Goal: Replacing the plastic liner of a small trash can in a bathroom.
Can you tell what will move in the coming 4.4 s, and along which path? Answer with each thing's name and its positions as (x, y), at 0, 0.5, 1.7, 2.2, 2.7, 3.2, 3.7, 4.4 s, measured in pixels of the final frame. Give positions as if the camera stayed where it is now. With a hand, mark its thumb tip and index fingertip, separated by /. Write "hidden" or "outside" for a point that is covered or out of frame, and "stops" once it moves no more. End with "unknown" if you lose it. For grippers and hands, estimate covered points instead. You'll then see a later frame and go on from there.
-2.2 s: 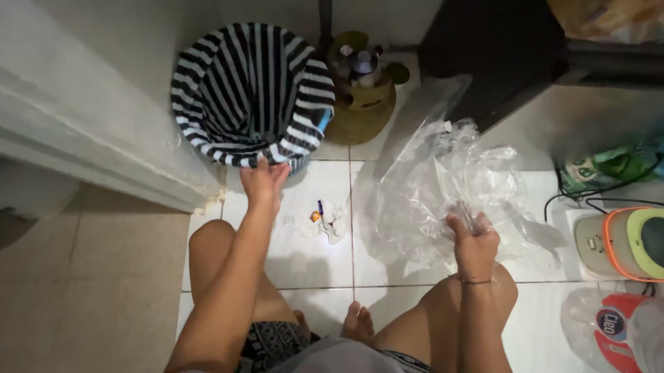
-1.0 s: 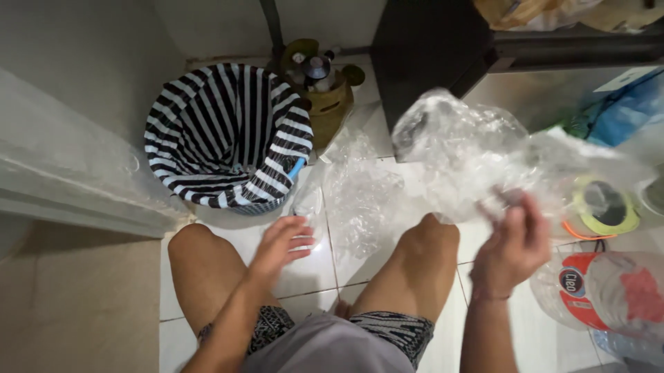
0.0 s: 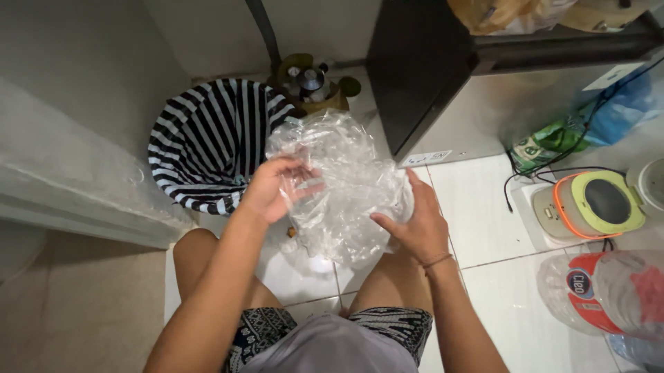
clear plastic bag: (340, 189) (327, 188) (349, 203) (354, 216) (353, 217) (348, 204) (367, 190) (374, 227)
white paper receipt: (403, 197) (412, 214) hidden (421, 269) (418, 272) (415, 259) (413, 245) (411, 244)
left hand: (296, 161)/(303, 155) (269, 157)/(273, 150) (406, 257)/(418, 233) (371, 261)/(375, 247) (372, 262)/(374, 252) (365, 256)/(369, 246) (380, 231)/(376, 203) (394, 210)/(400, 206)
right hand: (376, 216)/(409, 170) (426, 199)/(421, 200) (396, 240)/(394, 217) (375, 267)/(371, 252) (372, 268)/(369, 253) (385, 244)/(383, 236) (426, 222)/(427, 215) (418, 221)/(419, 218)

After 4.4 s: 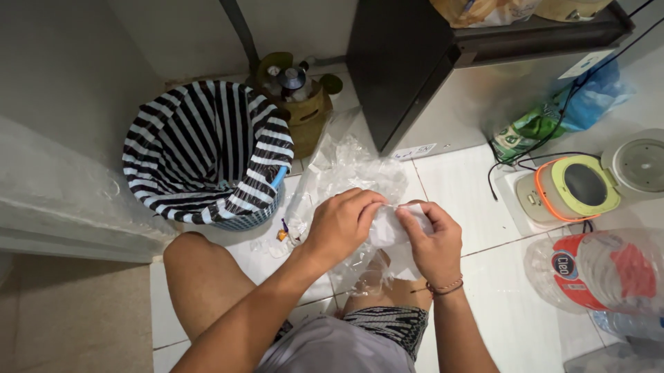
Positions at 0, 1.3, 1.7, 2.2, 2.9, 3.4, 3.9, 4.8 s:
clear plastic bag: (358, 223) (339, 232) (344, 243) (336, 256) (311, 261) (292, 281) (277, 279) (249, 307)
white paper receipt: (396, 236) (391, 241) (396, 218) (364, 237) (349, 238) (325, 257) (313, 226) (302, 280)
left hand: (377, 204)/(382, 200) (369, 203)/(375, 208) (362, 222)/(376, 218) (355, 202)/(359, 203) (348, 209)/(347, 206) (294, 232)/(301, 232) (254, 217)/(263, 233) (277, 255)/(270, 271)
right hand: (402, 214)/(403, 210) (396, 217)/(389, 214) (404, 196)/(418, 171) (385, 208)/(380, 203) (354, 219)/(346, 192) (319, 219)/(312, 212) (304, 204)/(296, 193) (281, 279)/(281, 263)

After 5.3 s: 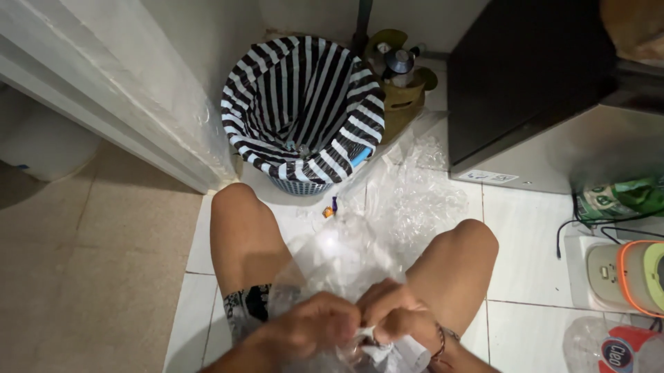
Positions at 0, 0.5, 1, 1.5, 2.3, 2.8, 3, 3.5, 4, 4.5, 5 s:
blue perforated trash can: (304, 124) (304, 124) (304, 124) (304, 124) (304, 124) (304, 124) (304, 124) (303, 121) (305, 137) (299, 143) (308, 142)
black and white striped plastic liner: (303, 109) (303, 109) (303, 109) (303, 109) (303, 109) (303, 109) (303, 109) (302, 113) (305, 130) (298, 136) (307, 135)
clear plastic bag: (337, 275) (323, 285) (310, 271) (332, 254) (244, 307) (246, 327) (238, 302) (282, 255) (319, 260) (327, 276) (327, 276)
white paper receipt: (403, 354) (386, 326) (381, 225) (382, 72) (390, 57) (280, 81) (291, 102) stops
left hand: (345, 326)/(336, 343) (314, 301)/(330, 307) (295, 217)/(301, 212) (299, 244)/(313, 238) (184, 316)/(185, 323) (277, 320)/(263, 308) (302, 243)/(281, 243) (351, 174)/(348, 176) (382, 264)/(385, 237) (356, 205)/(353, 174) (244, 141)/(214, 105)
right hand: (381, 335)/(373, 330) (366, 361)/(361, 368) (428, 197)/(415, 201) (478, 33)/(465, 51) (465, 35)/(461, 34) (323, 118)/(323, 92) (374, 115)/(387, 114) (376, 132)/(385, 133) (365, 133)/(375, 142) (377, 133)/(374, 141) (380, 147)/(381, 156)

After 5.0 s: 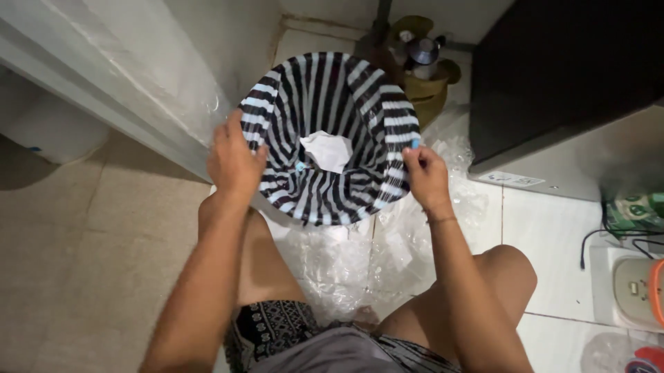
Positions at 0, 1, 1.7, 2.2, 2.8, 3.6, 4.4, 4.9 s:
blue perforated trash can: (327, 145) (335, 160) (320, 164) (317, 170) (328, 174) (335, 163) (358, 165) (339, 151)
black and white striped plastic liner: (327, 138) (327, 154) (313, 157) (310, 161) (319, 164) (323, 153) (334, 139) (329, 137)
left hand: (260, 147)/(229, 110) (385, 212)/(381, 196) (329, 233)/(330, 233) (372, 250)/(370, 248) (381, 201)/(373, 173) (365, 200)/(362, 172) (330, 203)/(329, 173) (328, 215)/(336, 188)
right hand: (405, 152)/(406, 161) (394, 200)/(398, 181) (381, 188)/(372, 188) (378, 191)/(371, 191) (378, 192)/(370, 187) (384, 176)/(377, 170) (369, 172)/(364, 161) (376, 175)/(369, 177)

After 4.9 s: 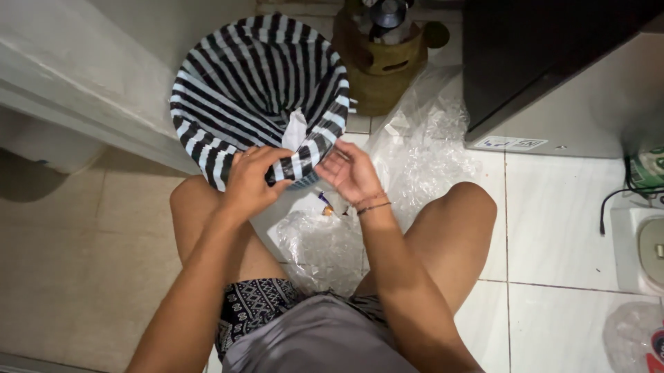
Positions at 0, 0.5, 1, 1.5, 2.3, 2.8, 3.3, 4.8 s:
left hand: (290, 184)/(292, 156) (301, 176)/(304, 153) (303, 175)/(304, 151) (305, 177)/(309, 154) (315, 173)/(307, 145) (318, 166)/(308, 143) (318, 163)/(312, 145) (228, 188)/(206, 187)
right hand: (341, 140)/(334, 143) (323, 164)/(319, 160) (324, 162)/(321, 161) (326, 162)/(323, 161) (328, 158)/(324, 151) (331, 156)/(326, 154) (340, 141)/(329, 142) (342, 137)/(332, 141)

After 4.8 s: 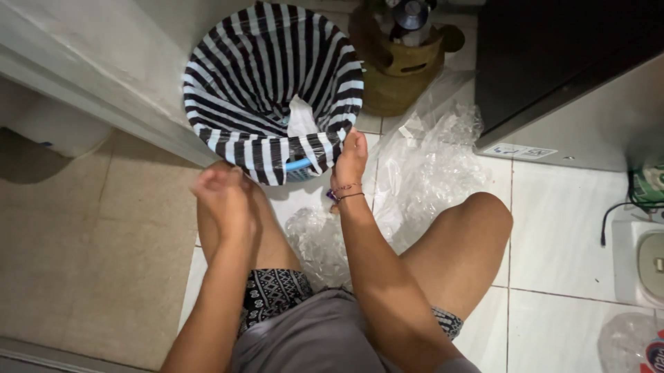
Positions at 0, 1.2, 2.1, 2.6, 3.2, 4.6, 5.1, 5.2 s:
blue perforated trash can: (277, 102) (281, 112) (277, 108) (295, 102) (297, 108) (343, 126) stops
black and white striped plastic liner: (273, 92) (277, 103) (275, 98) (293, 90) (296, 99) (343, 119) stops
left hand: (237, 172)/(216, 169) (296, 184)/(296, 180) (288, 162)/(281, 150) (232, 155)/(243, 150) (219, 114)/(227, 119) (262, 133)/(254, 130) (255, 127)/(248, 118) (265, 125)/(249, 127)
right hand: (352, 129)/(342, 132) (341, 159)/(341, 147) (347, 142)/(343, 141) (358, 133)/(363, 136) (374, 128)/(381, 124) (280, 162)/(283, 164) stops

